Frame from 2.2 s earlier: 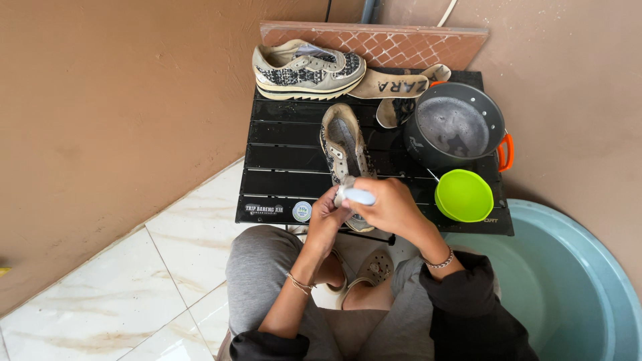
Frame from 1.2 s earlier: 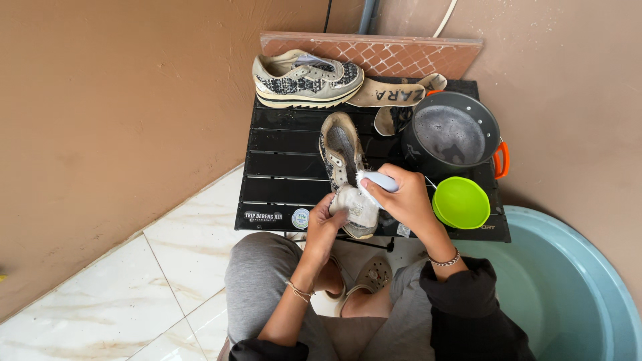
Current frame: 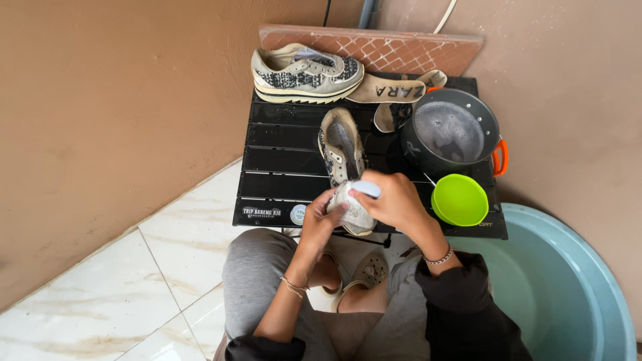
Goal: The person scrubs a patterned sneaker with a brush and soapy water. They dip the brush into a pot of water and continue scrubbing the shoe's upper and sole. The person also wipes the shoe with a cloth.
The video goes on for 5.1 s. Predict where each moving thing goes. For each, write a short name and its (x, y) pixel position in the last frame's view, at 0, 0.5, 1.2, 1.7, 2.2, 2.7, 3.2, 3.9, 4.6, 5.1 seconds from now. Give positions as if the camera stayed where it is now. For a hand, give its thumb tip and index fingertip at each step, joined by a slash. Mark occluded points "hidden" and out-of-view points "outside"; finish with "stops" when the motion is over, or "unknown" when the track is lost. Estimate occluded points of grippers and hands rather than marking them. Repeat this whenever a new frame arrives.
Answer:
pale blue scrub brush: (363, 189) (350, 192) (363, 184) (352, 194) (369, 201) (369, 165) (368, 165) (370, 165) (361, 178) (350, 202)
left hand: (348, 203)/(346, 189) (343, 205)/(343, 190) (344, 206)/(344, 192) (338, 197)/(346, 185) (332, 194)/(339, 185) (308, 196)/(322, 186) (343, 212)/(317, 170) (346, 191)/(331, 182) (330, 173)/(332, 187) (326, 174)/(330, 188)
right hand: (355, 192)/(366, 195) (337, 193)/(350, 193) (356, 188)/(364, 194) (344, 197)/(355, 202) (363, 206)/(373, 208) (347, 179)/(370, 168) (352, 177)/(363, 168) (353, 173)/(360, 168) (355, 177)/(359, 181) (345, 207)/(355, 207)

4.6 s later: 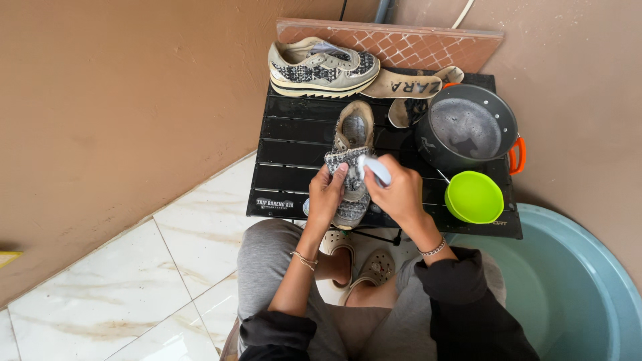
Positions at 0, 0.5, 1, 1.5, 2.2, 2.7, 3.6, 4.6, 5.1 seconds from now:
pale blue scrub brush: (375, 169) (364, 193) (381, 171) (356, 171) (361, 149) (352, 164) (374, 157) (383, 151) (378, 148)
left hand: (344, 165)/(345, 179) (339, 165)/(344, 180) (345, 168)/(347, 179) (341, 174)/(349, 175) (344, 172)/(351, 176) (343, 173)/(351, 172) (341, 174)/(347, 168) (347, 176)/(326, 164) (343, 171)/(341, 172)
right hand: (369, 169)/(374, 173) (358, 198)/(369, 198) (374, 171)/(382, 177) (351, 174)/(355, 174) (354, 153)/(363, 156) (348, 170)/(353, 170) (368, 148)/(374, 152) (373, 160)/(381, 154) (359, 154)/(383, 149)

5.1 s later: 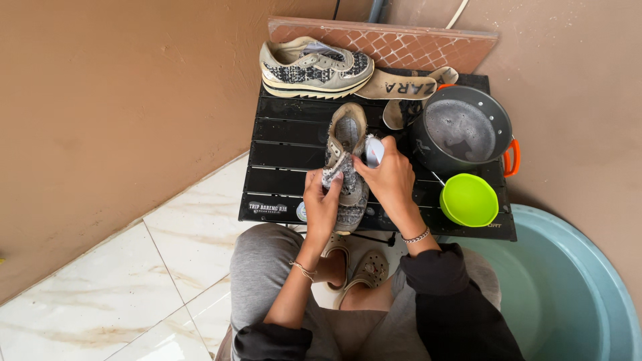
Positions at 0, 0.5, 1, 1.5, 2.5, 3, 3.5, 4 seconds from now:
pale blue scrub brush: (374, 151) (378, 156) (356, 170) (390, 146) (385, 150) (386, 148) (367, 169) (376, 162)
left hand: (339, 174)/(336, 176) (334, 175)/(340, 164) (332, 181)/(343, 171) (334, 182)/(339, 167) (351, 180)/(349, 171) (352, 182)/(350, 168) (346, 181)/(349, 166) (346, 182)/(346, 161)
right hand: (355, 157)/(379, 152) (374, 152)/(379, 155) (347, 172)/(350, 174) (384, 143)/(393, 147) (373, 160)/(386, 147) (377, 150)/(383, 149) (360, 167)/(363, 169) (370, 159)/(376, 161)

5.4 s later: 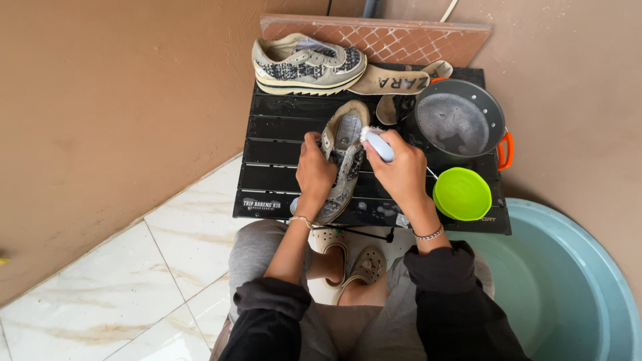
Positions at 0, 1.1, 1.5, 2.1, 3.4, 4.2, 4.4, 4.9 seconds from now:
patterned sneaker: (343, 161) (336, 162) (342, 162) (345, 152) (348, 155) (351, 158) (353, 159) (356, 160)
pale blue scrub brush: (377, 143) (369, 153) (376, 162) (451, 117) (366, 167) (361, 178) (373, 172) (368, 180)
left hand: (324, 159)/(318, 138) (313, 209)/(306, 205) (338, 216)/(305, 183) (349, 185)/(341, 152) (349, 166)/(337, 139) (355, 162)/(348, 146) (361, 164)/(353, 149) (361, 164)/(352, 148)
right hand: (367, 143)/(378, 145) (360, 161)/(359, 143) (370, 167)/(375, 142) (441, 117)/(454, 108) (363, 172)/(370, 170) (357, 186)/(359, 184) (371, 178)/(377, 173) (358, 190)/(358, 185)

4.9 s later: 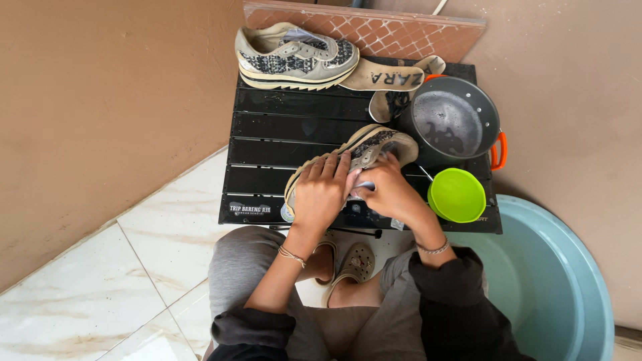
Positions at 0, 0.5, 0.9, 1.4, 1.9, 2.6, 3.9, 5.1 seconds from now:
pale blue scrub brush: (363, 185) (376, 178) (370, 183) (377, 177) (366, 189) (366, 186) (368, 192) (369, 170)
right hand: (352, 195)/(353, 189) (376, 186)/(376, 175) (366, 193)/(364, 191) (373, 185)/(376, 179) (356, 200)/(356, 197) (361, 193)/(364, 190) (353, 202)/(351, 198) (359, 171)/(366, 171)

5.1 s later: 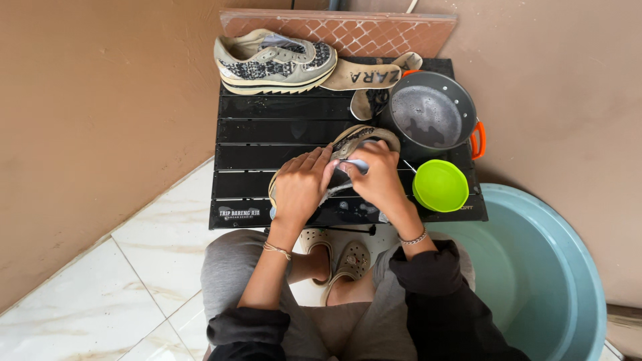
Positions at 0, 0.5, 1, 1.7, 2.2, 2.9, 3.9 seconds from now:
patterned sneaker: (337, 165) (332, 175) (332, 174) (332, 176) (327, 176) (333, 172) (337, 150)
pale blue scrub brush: (352, 165) (341, 175) (335, 167) (328, 165) (323, 171) (333, 160) (419, 92)
left hand: (337, 162)/(331, 147) (322, 156)/(323, 155) (320, 155)/(321, 153) (321, 156)/(320, 154) (318, 154)/(320, 153) (320, 150)/(319, 151) (317, 135)/(313, 138)
right hand: (343, 167)/(350, 167) (336, 177)/(337, 179) (326, 170)/(337, 171) (323, 170)/(325, 166) (324, 175)/(321, 179) (328, 168)/(326, 162) (416, 88)/(420, 98)

